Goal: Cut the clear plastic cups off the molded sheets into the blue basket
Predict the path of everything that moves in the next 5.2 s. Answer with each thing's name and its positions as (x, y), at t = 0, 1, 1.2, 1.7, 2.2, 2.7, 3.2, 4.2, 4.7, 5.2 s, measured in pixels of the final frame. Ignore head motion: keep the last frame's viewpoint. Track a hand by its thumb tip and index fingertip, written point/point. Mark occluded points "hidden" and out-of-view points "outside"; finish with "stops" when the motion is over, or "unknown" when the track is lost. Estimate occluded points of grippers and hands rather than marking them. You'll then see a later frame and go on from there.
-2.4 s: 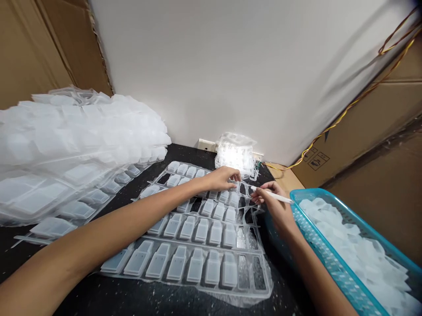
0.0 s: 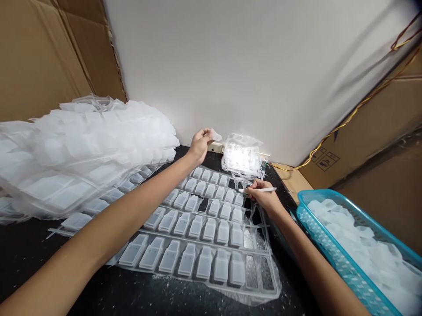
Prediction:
white craft knife: (258, 190) (269, 211) (269, 211) (268, 207) (260, 207) (258, 209) (260, 210) (258, 209) (256, 208) (303, 204)
bunch of clear plastic cups: (214, 136) (241, 193) (241, 190) (230, 174) (229, 191) (226, 185) (214, 164) (232, 165) (291, 179) (293, 222)
left hand: (224, 135)/(222, 139) (238, 205)/(241, 207) (245, 196)/(243, 197) (234, 180)/(230, 182) (229, 202)/(231, 201) (235, 188)/(229, 190) (221, 161)/(216, 166) (244, 168)/(237, 169) (315, 170)/(298, 179) (294, 218)/(283, 224)
right hand: (246, 190)/(253, 192) (252, 208)/(261, 211) (253, 210)/(261, 212) (250, 203)/(257, 206) (242, 203)/(249, 207) (242, 209)/(250, 210) (242, 206)/(250, 209) (243, 207)/(249, 208) (242, 206)/(248, 209) (282, 185)/(265, 196)

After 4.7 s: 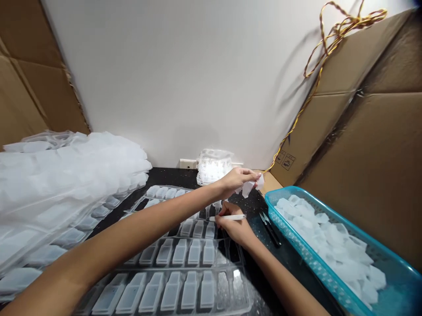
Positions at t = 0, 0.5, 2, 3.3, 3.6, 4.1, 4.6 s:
white craft knife: (229, 218) (262, 205) (233, 215) (235, 218) (234, 220) (233, 215) (220, 206)
bunch of clear plastic cups: (251, 184) (249, 224) (208, 217) (205, 213) (206, 213) (213, 220) (214, 219)
left hand: (266, 174)/(258, 184) (248, 220)/(242, 228) (206, 189)/(206, 198) (200, 196)/(202, 190) (201, 202)/(204, 190) (219, 201)/(218, 203) (223, 210)/(217, 199)
right hand: (216, 219)/(221, 220) (242, 192)/(233, 205) (221, 207)/(216, 210) (218, 217)/(222, 211) (219, 219)/(222, 211) (222, 212)/(223, 203) (216, 218)/(212, 211)

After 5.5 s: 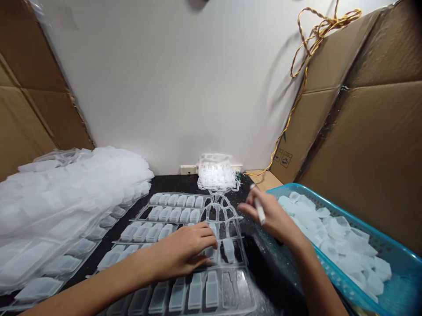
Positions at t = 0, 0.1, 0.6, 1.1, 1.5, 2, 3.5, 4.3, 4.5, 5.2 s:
white craft knife: (258, 205) (241, 230) (318, 187) (302, 194) (245, 217) (240, 224) (235, 224) (255, 245) (254, 247) (242, 241)
bunch of clear plastic cups: hidden hidden hidden hidden hidden (217, 227) (184, 184) (221, 242) (211, 228) (210, 241)
left hand: (211, 262)/(215, 257) (209, 259)/(218, 253) (265, 187)/(266, 180) (220, 225)/(222, 218) (210, 228)/(214, 225) (213, 237)/(216, 234) (184, 177)/(188, 181) (217, 257)/(219, 254) (218, 224)/(216, 229) (209, 255)/(212, 245)
right hand: (241, 206)/(250, 206) (226, 248)/(234, 232) (304, 179)/(304, 175) (273, 182)/(274, 190) (223, 223)/(236, 224) (223, 232)/(231, 230) (217, 231)/(225, 231) (231, 251)/(242, 251) (233, 253)/(244, 253) (219, 246)/(230, 245)

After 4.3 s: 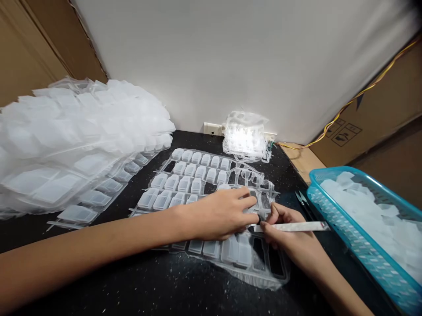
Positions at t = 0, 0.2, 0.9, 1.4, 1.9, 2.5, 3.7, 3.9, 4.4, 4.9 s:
white craft knife: (293, 227) (292, 229) (278, 219) (279, 220) (281, 216) (278, 221) (279, 219) (280, 218) (282, 229) (290, 222)
bunch of clear plastic cups: (249, 213) (244, 198) (237, 209) (229, 191) (233, 208) (230, 197) (220, 163) (212, 149) (241, 200) (250, 200)
left hand: (243, 226)/(246, 224) (254, 196)/(250, 201) (235, 222)/(239, 213) (243, 192)/(238, 193) (237, 220)/(237, 212) (244, 199)/(239, 200) (227, 142)/(230, 154) (218, 126)/(222, 137) (251, 183)/(252, 190) (246, 177)/(252, 190)
right hand: (260, 225)/(273, 228) (263, 227)/(276, 231) (247, 216)/(260, 218) (252, 220)/(263, 223) (248, 214)/(262, 216) (249, 219)/(262, 222) (253, 219)/(264, 221) (251, 217)/(264, 220) (255, 210)/(256, 200) (261, 200)/(266, 193)

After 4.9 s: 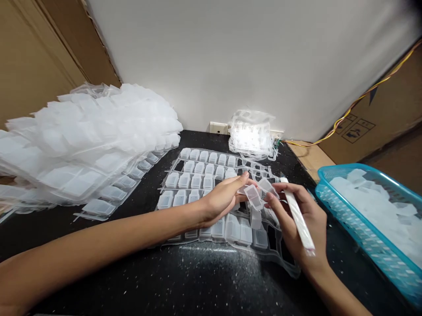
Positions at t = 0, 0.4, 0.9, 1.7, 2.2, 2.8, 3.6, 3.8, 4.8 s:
white craft knife: (297, 217) (294, 217) (295, 215) (293, 221) (312, 213) (312, 211) hidden hidden (318, 272)
bunch of clear plastic cups: (257, 196) (249, 197) (252, 200) (248, 198) (252, 198) (260, 197) (361, 182) hidden hidden
left hand: (253, 173)/(259, 186) (249, 170)/(258, 186) (252, 175)/(268, 193) (247, 181)/(252, 188) (248, 182)/(253, 191) (256, 190)/(256, 198) (366, 189)/(361, 179) (302, 204)/(301, 204) (277, 224)/(272, 228)
right hand: (268, 196)/(273, 189) (264, 196)/(269, 190) (264, 195)/(268, 191) (259, 214)/(267, 209) (280, 194)/(273, 198) (281, 192)/(277, 195) unknown

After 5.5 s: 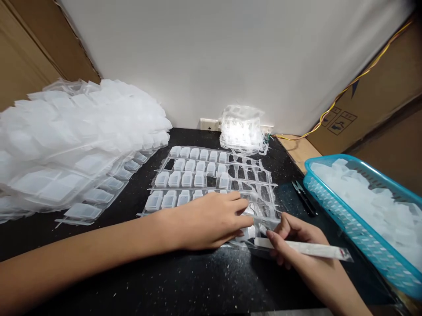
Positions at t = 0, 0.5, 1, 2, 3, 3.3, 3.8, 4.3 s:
white craft knife: (302, 248) (292, 251) (289, 253) (273, 200) (275, 192) (276, 192) (276, 194) (268, 200)
bunch of clear plastic cups: (245, 219) (243, 225) (228, 180) (236, 187) (241, 192) stops
left hand: (241, 232)/(240, 230) (235, 238)/(237, 234) (237, 168)/(236, 176) (235, 181)/(243, 177) (237, 207)/(246, 174) (237, 210)/(249, 175) (237, 210)/(249, 175) (241, 207)/(244, 174)
right hand: (265, 232)/(282, 246) (259, 237)/(274, 250) (261, 238)/(277, 251) (249, 193)/(249, 187) (253, 186)/(249, 183) (252, 187)/(250, 184) (251, 193)/(251, 184) (245, 203)/(244, 190)

